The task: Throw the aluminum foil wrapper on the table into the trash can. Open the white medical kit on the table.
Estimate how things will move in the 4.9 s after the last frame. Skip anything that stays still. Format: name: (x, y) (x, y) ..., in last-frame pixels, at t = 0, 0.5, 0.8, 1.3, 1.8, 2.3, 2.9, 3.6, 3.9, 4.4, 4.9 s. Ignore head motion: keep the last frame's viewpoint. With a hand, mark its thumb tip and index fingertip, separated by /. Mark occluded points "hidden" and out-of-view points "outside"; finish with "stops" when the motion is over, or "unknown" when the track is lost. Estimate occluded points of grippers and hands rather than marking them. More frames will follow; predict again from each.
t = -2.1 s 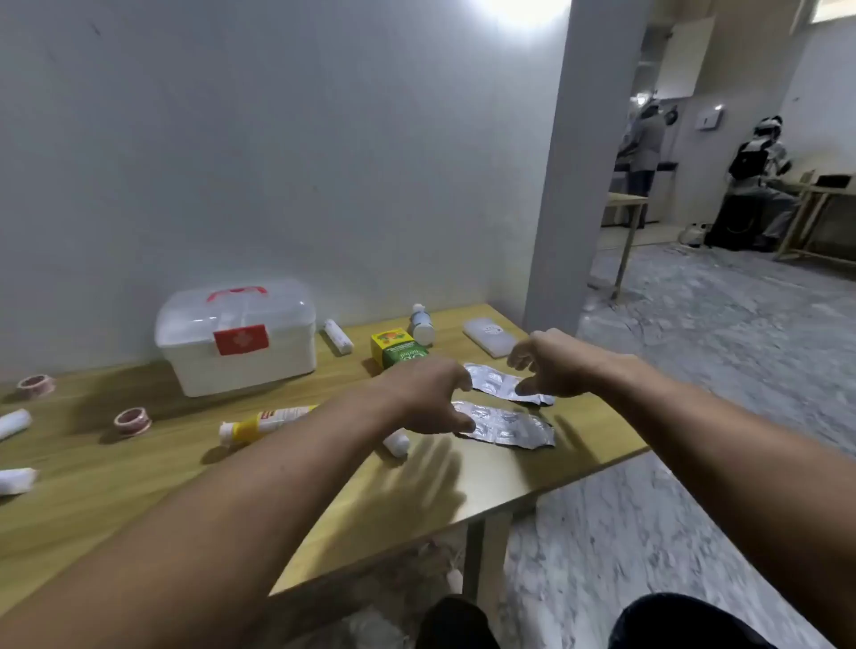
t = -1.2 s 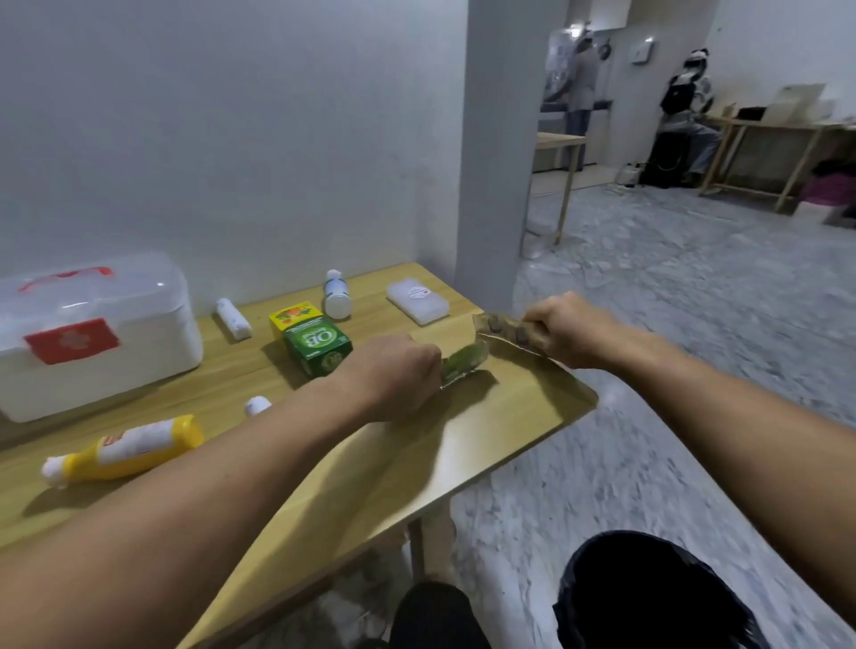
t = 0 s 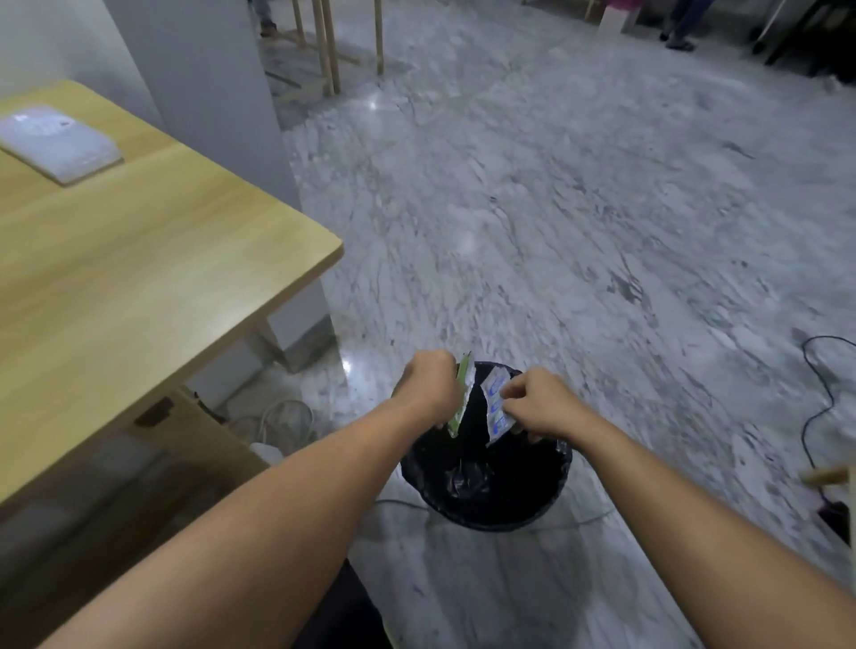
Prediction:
silver and green foil wrapper: (461, 395) (471, 477) (471, 477) hidden hidden hidden hidden hidden hidden hidden hidden
silver and blue foil wrapper: (496, 403) (442, 480) (442, 480) hidden hidden hidden hidden hidden hidden hidden hidden
left hand: (447, 385)/(445, 393) (442, 356)/(424, 349) (462, 279)/(425, 282) outside unknown
right hand: (520, 405)/(512, 405) (497, 358)/(493, 345) (477, 250)/(475, 235) (15, 95)/(46, 114) outside unknown

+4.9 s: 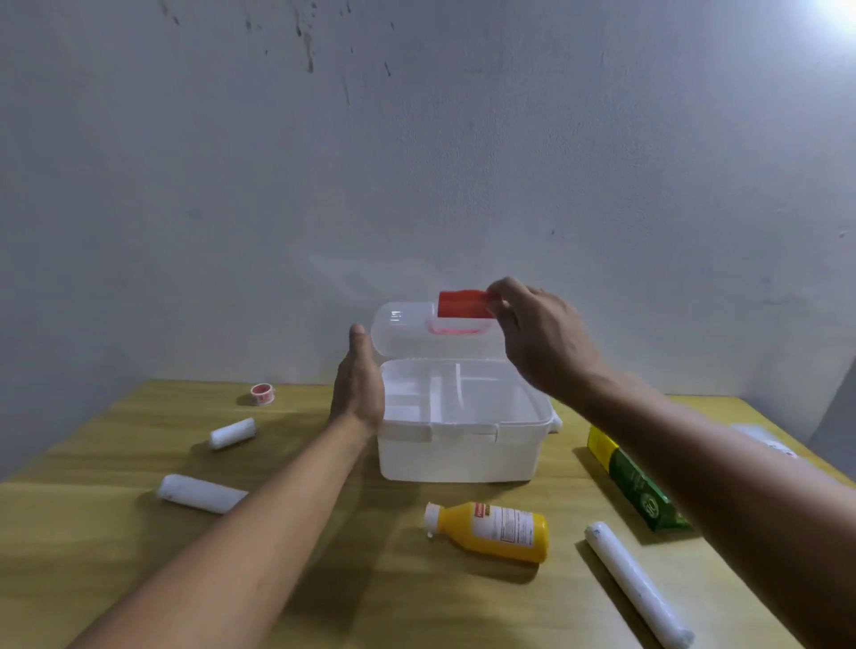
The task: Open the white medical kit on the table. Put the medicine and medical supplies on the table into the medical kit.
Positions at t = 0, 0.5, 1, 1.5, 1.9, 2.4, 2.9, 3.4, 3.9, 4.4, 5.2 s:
white medical kit with red latch: (459, 404) (465, 391) stops
green and yellow medicine box: (637, 479) (637, 479) (637, 479) (647, 472) (574, 366) (493, 401) (478, 412) stops
yellow bottle with white cap: (488, 530) (488, 530) (488, 530) (488, 530) (488, 530) (488, 530) (488, 530) (488, 530) (488, 530) (508, 499) (514, 521)
left hand: (362, 322)/(407, 344) (429, 381)/(402, 347) (430, 382)/(409, 353) (470, 389)/(435, 355) (464, 390)/(435, 370) (425, 387)/(430, 356) (426, 387)/(430, 358) (429, 391)/(430, 358) (457, 384)/(431, 357) stops
right hand: (492, 298)/(487, 291) (481, 277)/(480, 253) (510, 323)/(511, 271) (653, 516)/(675, 455) (610, 388)/(603, 356) (504, 403)/(497, 388) (491, 422)/(493, 404) (510, 392)/(504, 383) (524, 515)/(530, 493) (514, 526)/(491, 474) (540, 505)/(541, 469)

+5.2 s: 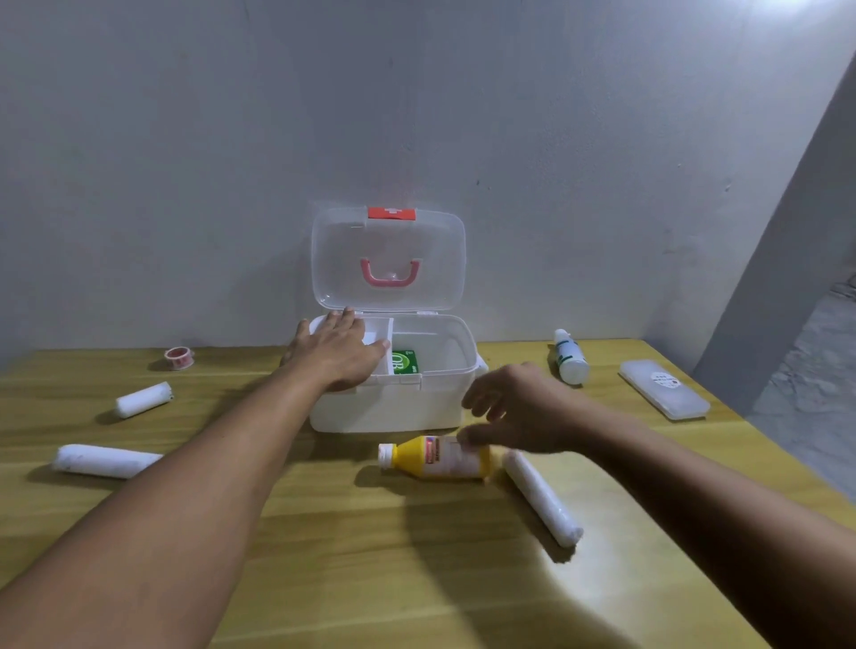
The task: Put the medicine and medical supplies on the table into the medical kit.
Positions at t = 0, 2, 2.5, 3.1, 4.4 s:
yellow bottle with white cap: (437, 456) outside (470, 333) (464, 341) (448, 338)
right hand: (459, 439)/(463, 408) outside (441, 356)/(438, 324) (431, 376)/(428, 351) (398, 329)/(415, 331)

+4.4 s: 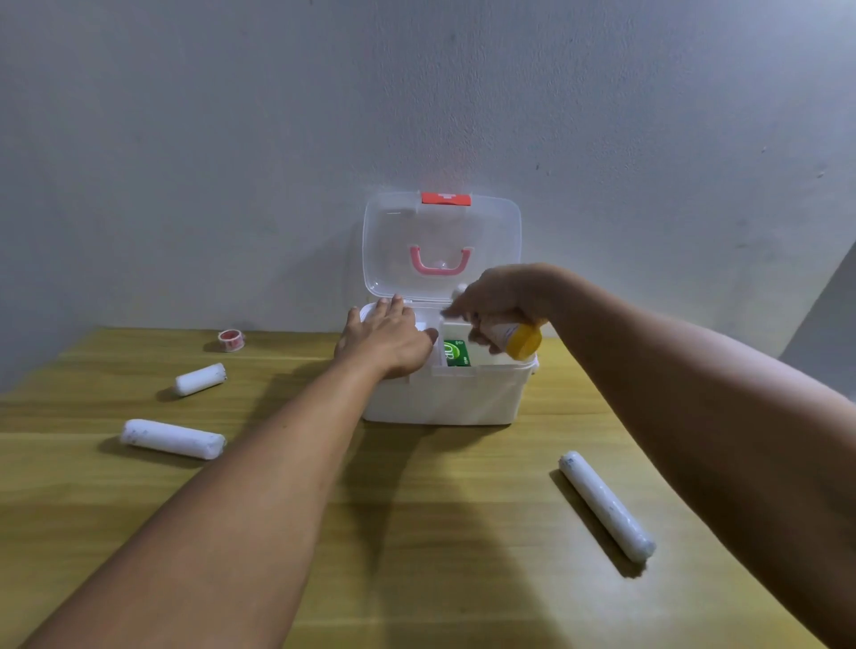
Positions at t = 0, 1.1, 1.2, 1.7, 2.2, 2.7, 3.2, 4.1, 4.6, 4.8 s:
white bottle with green label: (634, 368) (634, 368) (634, 368) (605, 350) (508, 321) (501, 332) (481, 338) (481, 329) (488, 328) (492, 323)
right hand: (451, 319)/(468, 322) (592, 332)/(594, 321) (604, 354)/(606, 340) (589, 346)/(600, 340) (493, 323)/(495, 269) (485, 345)/(489, 297) (483, 349)/(462, 309) (482, 349)/(466, 307) (472, 350)/(476, 300) (481, 333)/(481, 283)

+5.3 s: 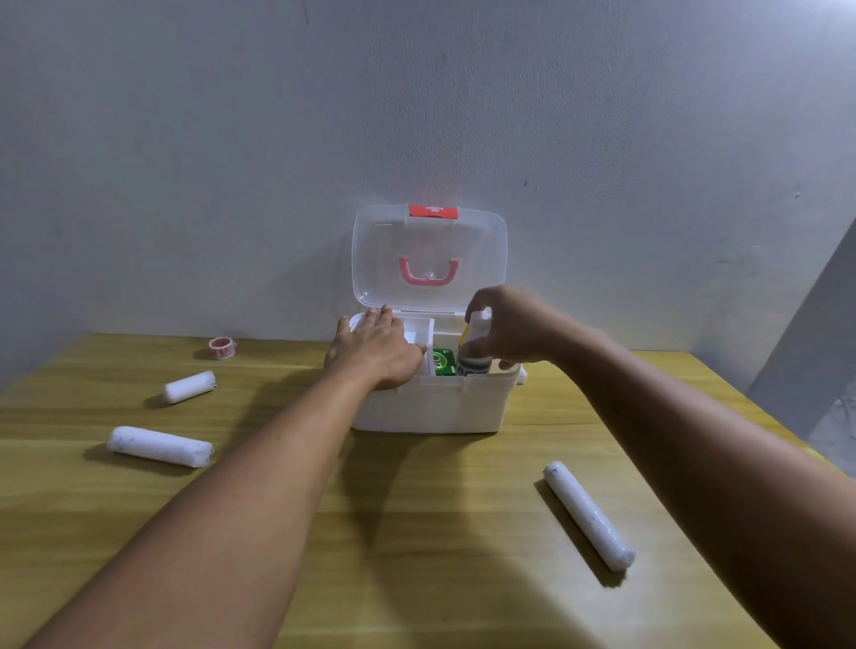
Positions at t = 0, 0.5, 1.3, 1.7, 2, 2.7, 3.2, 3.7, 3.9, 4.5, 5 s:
flat translucent plastic case: hidden hidden hidden hidden hidden hidden hidden (472, 361) (471, 359) (451, 371) hidden
white bottle with green label: (476, 343) (473, 346) (561, 356) (562, 382) (550, 374) stops
left hand: (419, 337)/(396, 308) (410, 338)/(397, 310) (410, 336)/(395, 308) (413, 336)/(396, 308) (413, 338)/(396, 309) (416, 335)/(398, 308) (417, 336)/(397, 309) (420, 324)/(401, 309) (436, 331)/(411, 310) (430, 334)/(409, 312) (431, 337)/(406, 312)
right hand: (460, 350)/(466, 314) (457, 351)/(458, 319) (565, 314)/(559, 301) (547, 344)/(551, 325) (473, 355)/(462, 348) (465, 372)/(468, 367) (475, 372)/(469, 371) (489, 341)/(491, 329) (492, 333)/(496, 323) (470, 350)/(468, 349) (461, 370)/(465, 371)

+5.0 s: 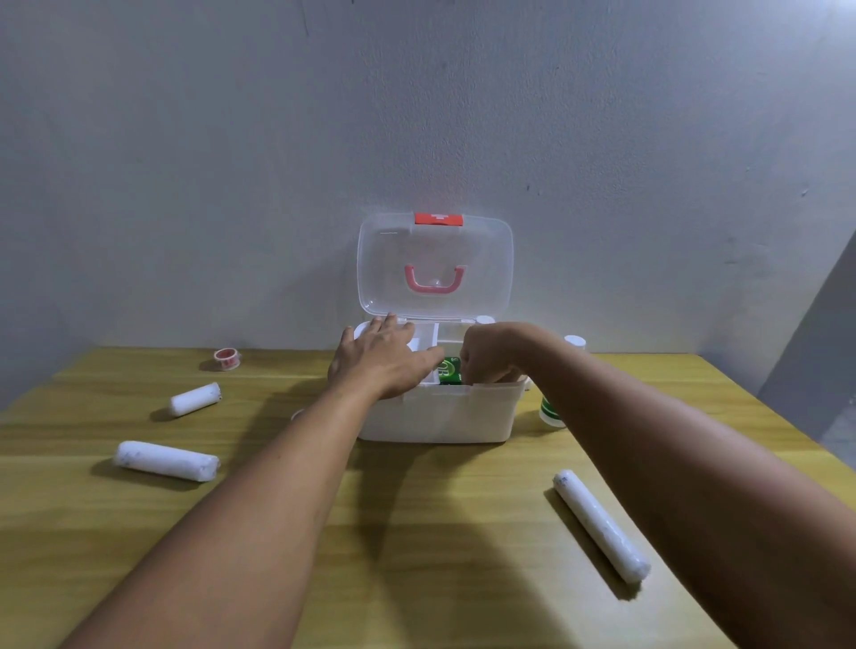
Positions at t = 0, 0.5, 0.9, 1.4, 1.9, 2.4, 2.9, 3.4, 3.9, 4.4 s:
yellow bottle with white cap: (484, 335) (484, 335) (484, 335) (484, 335) (484, 335) (484, 335) (484, 335) (484, 335) (484, 335) (492, 354)
white bottle with green label: (560, 387) (560, 387) (560, 387) (560, 387) (560, 387) (560, 387) (565, 386) (488, 339) (456, 369) (456, 369)
left hand: (436, 345)/(410, 319) (434, 342)/(412, 317) (435, 341)/(411, 318) (433, 337)/(413, 328) (435, 339)/(414, 328) (434, 344)/(412, 330) (412, 347)/(408, 326) (395, 353)/(405, 329) (403, 344)/(405, 325) (409, 342)/(407, 321)
right hand: (467, 377)/(471, 378) (454, 382)/(450, 378) (455, 379)/(451, 372) (489, 339)/(496, 339) (464, 346)/(473, 345) (460, 356)/(459, 351) (562, 366)/(566, 349) (492, 315)/(490, 303) (469, 355)/(455, 329) (492, 341)/(480, 331)

